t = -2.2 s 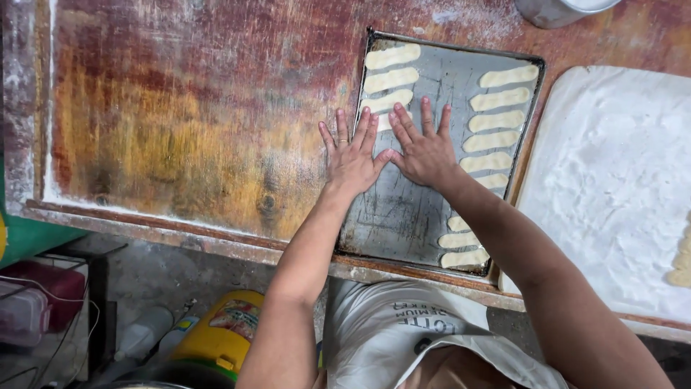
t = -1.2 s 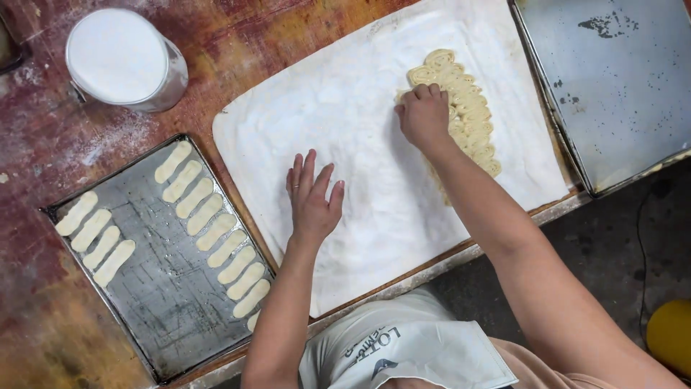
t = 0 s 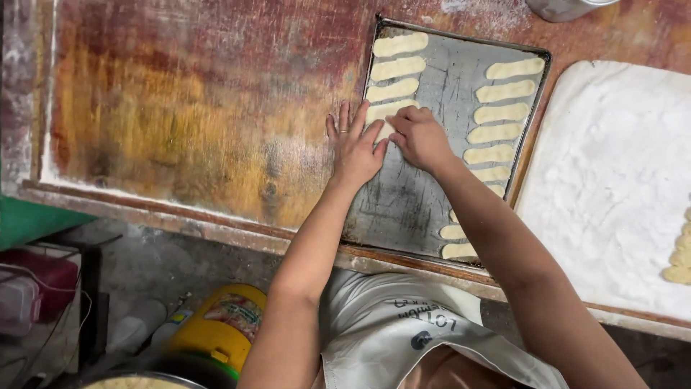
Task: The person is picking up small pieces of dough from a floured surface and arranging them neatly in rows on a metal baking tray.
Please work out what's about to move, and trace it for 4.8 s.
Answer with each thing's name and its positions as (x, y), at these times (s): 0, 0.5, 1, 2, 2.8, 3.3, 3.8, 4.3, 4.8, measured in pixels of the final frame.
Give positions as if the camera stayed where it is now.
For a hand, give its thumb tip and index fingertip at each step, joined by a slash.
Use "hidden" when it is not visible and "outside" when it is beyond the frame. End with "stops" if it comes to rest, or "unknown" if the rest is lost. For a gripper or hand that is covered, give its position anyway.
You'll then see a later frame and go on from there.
pale dough piece: hidden hidden hidden (689, 176) (398, 149) (380, 154) stops
left hand: (386, 140)/(382, 125) (382, 136)/(376, 130) (397, 158)/(379, 126) (644, 194)/(646, 170) (381, 177)/(376, 171) (381, 157)/(378, 151) (396, 183)/(378, 146) (406, 177)/(392, 147) (589, 200)/(592, 179)
right hand: (390, 134)/(390, 122) (396, 132)/(394, 128) (385, 161)/(393, 125) (679, 179)/(681, 180) (417, 143)/(413, 139) (387, 153)/(390, 150) (379, 181)/(384, 145) (423, 185)/(435, 147) (673, 187)/(680, 185)

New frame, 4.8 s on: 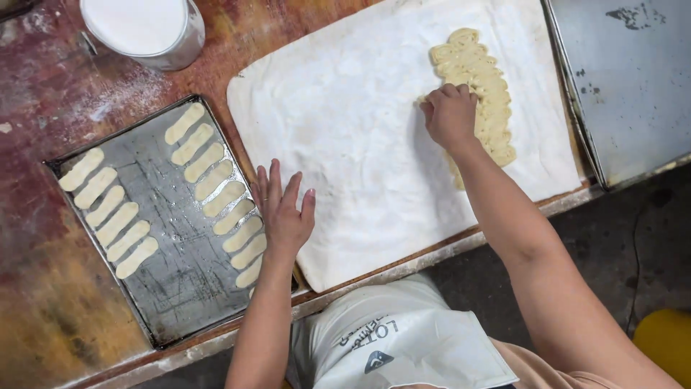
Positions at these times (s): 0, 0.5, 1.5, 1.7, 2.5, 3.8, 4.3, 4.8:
pale dough piece: (426, 103) (323, 137) (147, 278) (138, 283) stops
pale dough piece: hidden hidden hidden hidden hidden (169, 286) (148, 300) (137, 310)
left hand: (314, 192)/(300, 174) (246, 230)/(235, 222) (146, 283)/(141, 283) (157, 298)/(141, 270) (198, 269)/(165, 251) (161, 309)/(154, 307) (150, 304)/(143, 298) (159, 320)/(134, 298)
right hand: (425, 109)/(430, 103) (319, 148)/(328, 134) (161, 272)/(164, 268) (165, 296)/(134, 275) (264, 221)/(255, 204) (174, 279)/(176, 265) (161, 293)/(164, 286) (158, 323)/(144, 294)

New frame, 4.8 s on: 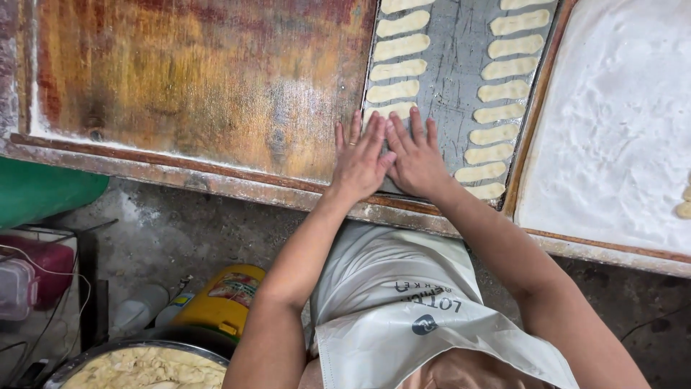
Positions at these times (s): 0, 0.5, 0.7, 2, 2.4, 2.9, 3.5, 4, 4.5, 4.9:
pale dough piece: hidden hidden hidden (566, 134) (377, 155) (376, 154) (378, 158) (383, 157) (372, 158) (372, 158)
left hand: (398, 153)/(388, 120) (397, 163)/(379, 130) (399, 162)/(385, 130) (498, 160)/(494, 149) (361, 168)/(353, 156) (379, 160)/(378, 153) (396, 185)/(380, 150) (391, 188)/(375, 153) (584, 196)/(589, 171) (637, 216)/(640, 200)
right hand: (380, 157)/(384, 123) (389, 167)/(396, 127) (408, 165)/(414, 125) (548, 138)/(560, 127) (395, 156)/(397, 148) (380, 157)/(381, 150) (374, 185)/(375, 149) (384, 190)/(391, 152) (616, 209)/(619, 205) (665, 216)/(668, 219)

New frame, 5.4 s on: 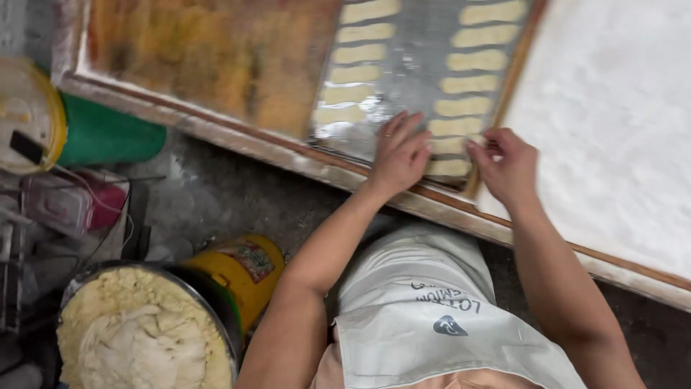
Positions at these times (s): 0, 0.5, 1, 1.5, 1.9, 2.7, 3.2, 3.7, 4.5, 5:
pale dough piece: (473, 142) (342, 139) (342, 137) (337, 136) (340, 138) (325, 138) stops
pale dough piece: hidden hidden hidden hidden hidden outside (658, 192) (388, 150) (383, 148) (381, 151)
left hand: (429, 146)/(430, 135) (336, 149)/(327, 128) (329, 139)/(330, 136) (341, 166)/(334, 131) (334, 168)/(327, 131) (578, 196)/(573, 189) (531, 193)/(525, 189) (363, 151)/(361, 142) (374, 152)/(373, 147) (384, 178)/(376, 146)
right hand: (469, 146)/(485, 134) (343, 141)/(341, 127) (344, 139)/(347, 139) (324, 163)/(329, 128) (327, 169)/(345, 132) outside (646, 195)/(661, 194) (401, 151)/(405, 145) (390, 154)/(394, 145) (376, 179)/(387, 146)

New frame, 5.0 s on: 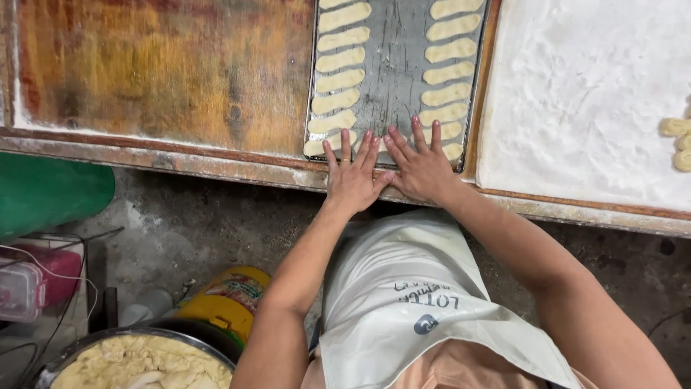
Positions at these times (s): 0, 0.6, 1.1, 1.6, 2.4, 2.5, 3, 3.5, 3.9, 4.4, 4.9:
pale dough piece: hidden outside (672, 124) (449, 103) (384, 121) (385, 121) (384, 121) (397, 121) stops
pale dough piece: hidden hidden hidden hidden hidden hidden hidden hidden (674, 155) (668, 159) (498, 84)
left hand: (395, 170)/(377, 141) (508, 166)/(511, 123) (597, 155)/(591, 135) (368, 135)/(365, 125) (382, 123)/(382, 114) (382, 124)/(380, 122) (402, 147)/(381, 118) (404, 144)/(390, 106) (621, 157)/(628, 131) (650, 157)/(641, 140) (400, 95)/(395, 87)
right hand: (383, 174)/(385, 139) (559, 143)/(562, 135) (639, 127)/(643, 128) (444, 107)/(452, 96) (386, 122)/(391, 120) (388, 123)/(394, 122) (391, 152)/(387, 116) (418, 152)/(423, 109) (655, 157)/(660, 157) (653, 164)/(655, 167) (499, 91)/(509, 85)

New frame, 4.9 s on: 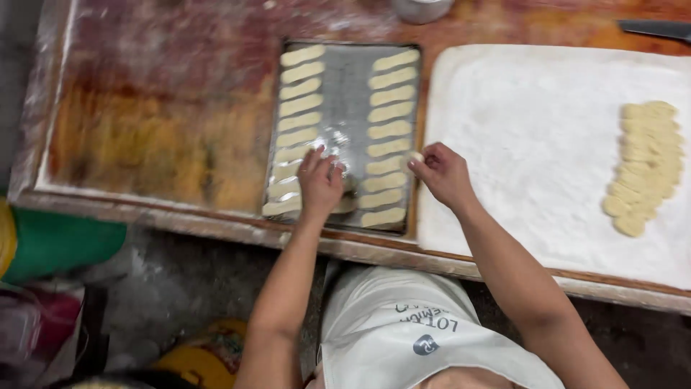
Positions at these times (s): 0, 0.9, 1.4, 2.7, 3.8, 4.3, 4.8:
pale dough piece: (415, 158) (337, 169) stops
pale dough piece: (631, 224) (631, 224) (631, 224) (586, 210) (341, 154) (340, 154) (326, 156)
left hand: (339, 165)/(335, 159) (333, 174)/(330, 170) (344, 194)/(332, 171) (534, 203)/(526, 187) (334, 157)/(333, 154) (342, 172)/(330, 148) (404, 166)/(392, 133)
right hand: (414, 163)/(423, 159) (341, 171)/(346, 168) (339, 200)/(338, 171) (575, 217)/(580, 219) (342, 153)/(348, 153) (339, 179)/(344, 147) (417, 187)/(422, 163)

